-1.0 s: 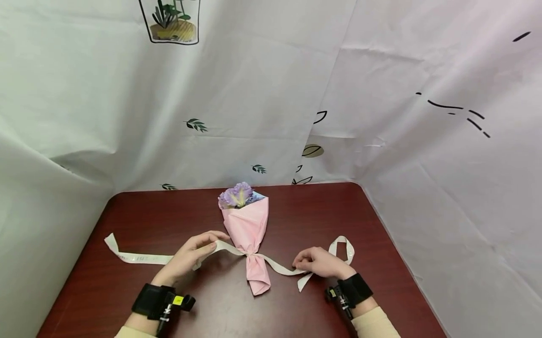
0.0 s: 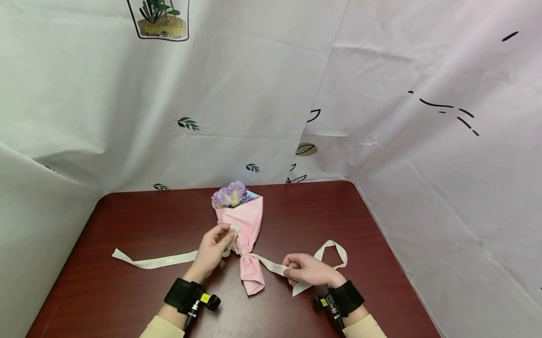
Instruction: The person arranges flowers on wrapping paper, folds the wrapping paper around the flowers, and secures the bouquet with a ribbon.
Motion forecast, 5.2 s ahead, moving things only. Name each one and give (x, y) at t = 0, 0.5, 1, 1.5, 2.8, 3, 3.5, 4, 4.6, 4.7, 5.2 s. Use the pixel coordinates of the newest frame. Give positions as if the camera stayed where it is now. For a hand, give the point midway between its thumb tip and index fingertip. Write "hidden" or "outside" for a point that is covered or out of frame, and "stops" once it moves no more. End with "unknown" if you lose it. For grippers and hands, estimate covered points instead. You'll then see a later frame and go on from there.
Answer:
cream ribbon: (245, 254) (244, 254) (244, 253) (236, 249) (235, 242) stops
left hand: (235, 235) (236, 239) (237, 247) (233, 248) (230, 239) (220, 232) (213, 237) (208, 236) (209, 233) (209, 232) (213, 230)
right hand: (285, 278) (291, 264) (265, 222) (200, 228) (237, 243) (238, 242) (236, 242) (237, 242) (236, 243) (237, 243) (240, 241)

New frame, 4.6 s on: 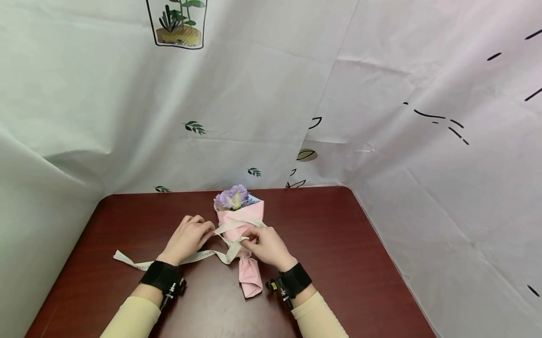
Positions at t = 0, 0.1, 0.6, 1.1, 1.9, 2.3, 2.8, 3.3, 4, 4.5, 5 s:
left hand: (213, 235) (213, 234) (218, 231) (220, 229) (176, 200) (190, 242) (243, 273) (241, 243) (240, 243) (239, 241) (237, 240)
right hand: (241, 244) (241, 244) (244, 242) (246, 241) (248, 238) (249, 235) (249, 233) (245, 236) (249, 275) (261, 280) (314, 275)

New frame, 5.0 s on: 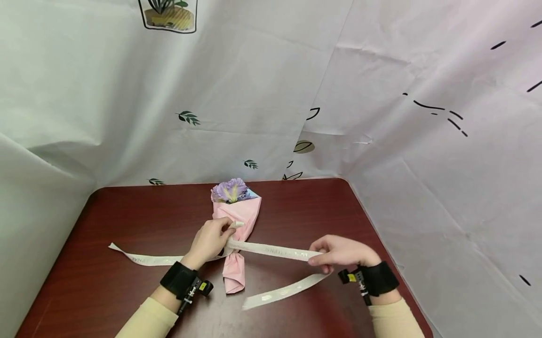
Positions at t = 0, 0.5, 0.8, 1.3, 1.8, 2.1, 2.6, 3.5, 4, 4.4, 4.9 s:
left hand: (234, 234) (232, 235) (231, 238) (229, 236) (228, 235) (229, 235) (232, 236) (238, 248) (236, 250) (234, 249) (230, 237)
right hand: (313, 269) (292, 241) (248, 254) (241, 258) (237, 256) (236, 251) (236, 250) (241, 250) (242, 252) (239, 245) (240, 242)

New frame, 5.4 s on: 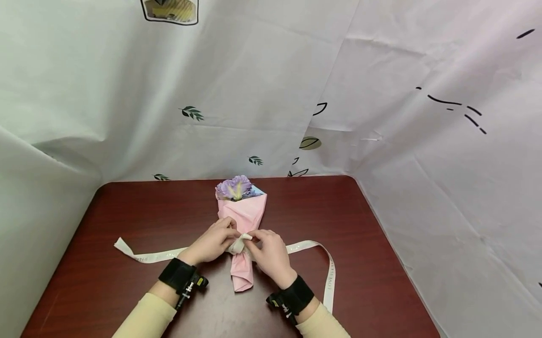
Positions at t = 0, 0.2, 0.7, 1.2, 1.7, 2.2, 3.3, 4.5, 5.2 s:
left hand: (238, 242) (233, 242) (228, 240) (220, 234) (210, 233) (210, 235) (207, 230) (204, 233) (200, 236)
right hand: (245, 241) (248, 238) (251, 239) (254, 239) (262, 236) (258, 238) (264, 244) (279, 234) (280, 237)

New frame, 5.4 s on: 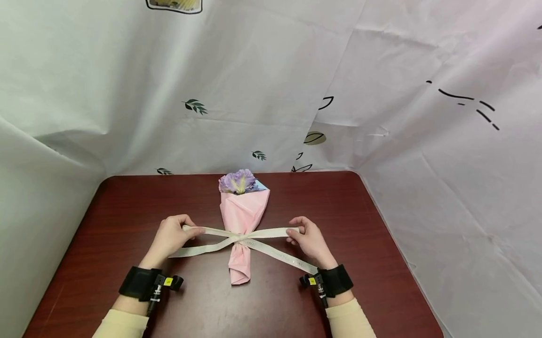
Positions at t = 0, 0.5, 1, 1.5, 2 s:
left hand: (198, 233) (195, 232) (187, 233) (184, 238) unknown
right hand: (290, 230) (292, 232) (299, 234) (301, 238) unknown

